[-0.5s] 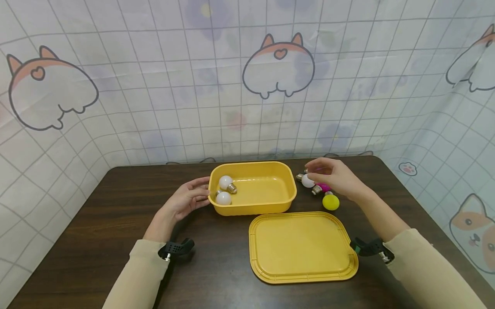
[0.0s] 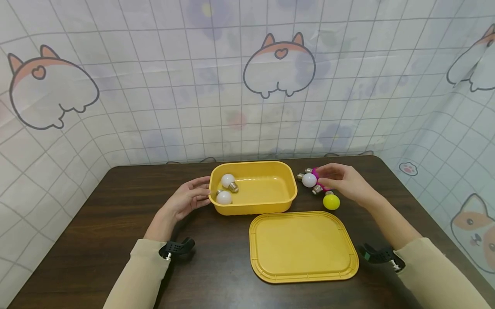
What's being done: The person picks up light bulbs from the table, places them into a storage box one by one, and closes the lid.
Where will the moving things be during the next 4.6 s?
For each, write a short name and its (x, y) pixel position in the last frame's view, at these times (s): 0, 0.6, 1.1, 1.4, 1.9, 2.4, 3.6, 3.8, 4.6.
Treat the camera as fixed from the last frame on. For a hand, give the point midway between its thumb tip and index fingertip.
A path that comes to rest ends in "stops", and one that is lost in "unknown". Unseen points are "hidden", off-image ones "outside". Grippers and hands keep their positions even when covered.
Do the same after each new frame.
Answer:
yellow light bulb: (331, 201) (331, 201) (331, 201) (331, 202) (328, 200) (330, 201) (331, 202) (331, 202) (322, 193)
right hand: (314, 176) (323, 182) (326, 186) (324, 190) (323, 196) (324, 197) (325, 200) (325, 199) (317, 191)

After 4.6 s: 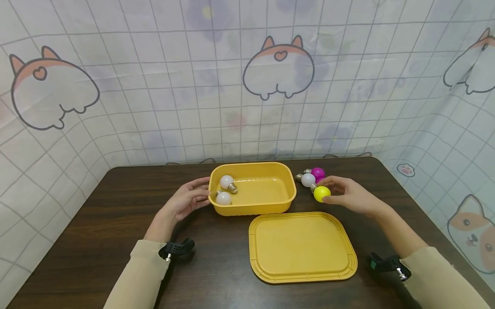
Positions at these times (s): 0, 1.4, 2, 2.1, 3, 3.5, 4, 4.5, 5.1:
yellow light bulb: (321, 193) (303, 180) (296, 175) (295, 175) (281, 175) (269, 177) (260, 179) (252, 181) (244, 184)
right hand: (316, 191) (299, 180) (293, 175) (291, 175) (278, 174) (266, 176) (257, 179) (250, 181) (243, 183)

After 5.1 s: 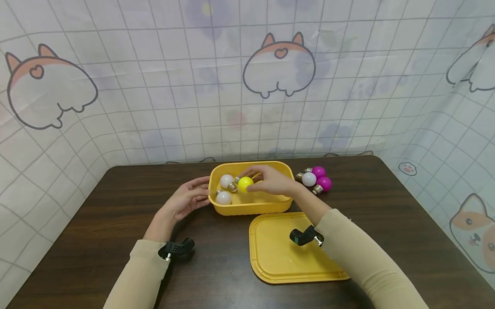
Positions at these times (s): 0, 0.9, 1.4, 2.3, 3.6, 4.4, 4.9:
yellow light bulb: (244, 184) (238, 190) (237, 191) (236, 196) stops
right hand: (243, 183) (236, 188) (236, 190) (241, 186) (261, 178) (276, 174) (287, 170)

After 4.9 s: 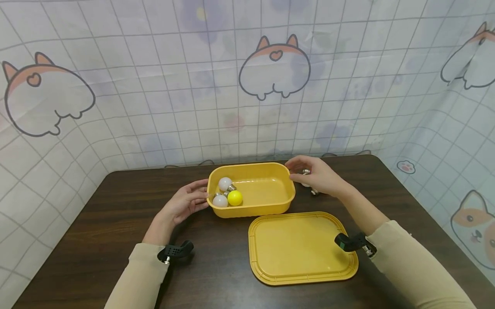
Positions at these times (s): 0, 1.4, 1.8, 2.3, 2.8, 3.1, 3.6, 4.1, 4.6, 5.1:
right hand: (285, 170) (313, 170) (318, 171) (323, 173) (322, 175) (322, 176) (320, 178) (317, 181) stops

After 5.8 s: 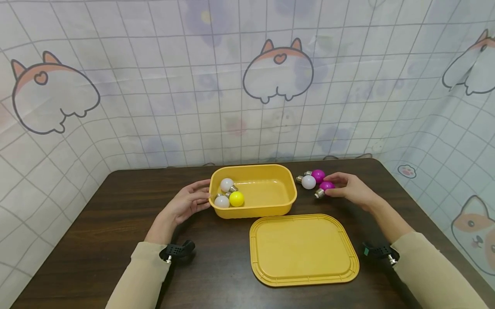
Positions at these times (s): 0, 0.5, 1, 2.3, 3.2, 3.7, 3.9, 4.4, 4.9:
magenta light bulb: (326, 188) (326, 186) (326, 183) (306, 171) (290, 172) (279, 177) (275, 178) (269, 183) (265, 185)
right hand: (320, 184) (321, 183) (320, 179) (303, 168) (286, 171) (276, 175) (273, 176) (267, 182) (262, 184)

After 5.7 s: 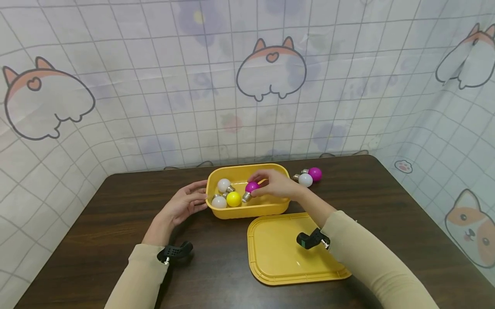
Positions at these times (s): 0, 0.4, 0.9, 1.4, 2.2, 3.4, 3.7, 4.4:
magenta light bulb: (251, 190) (249, 193) (248, 195) (250, 200) (255, 202) stops
right hand: (249, 188) (248, 190) (246, 193) (246, 193) (251, 186) (264, 181) (269, 176) (287, 169)

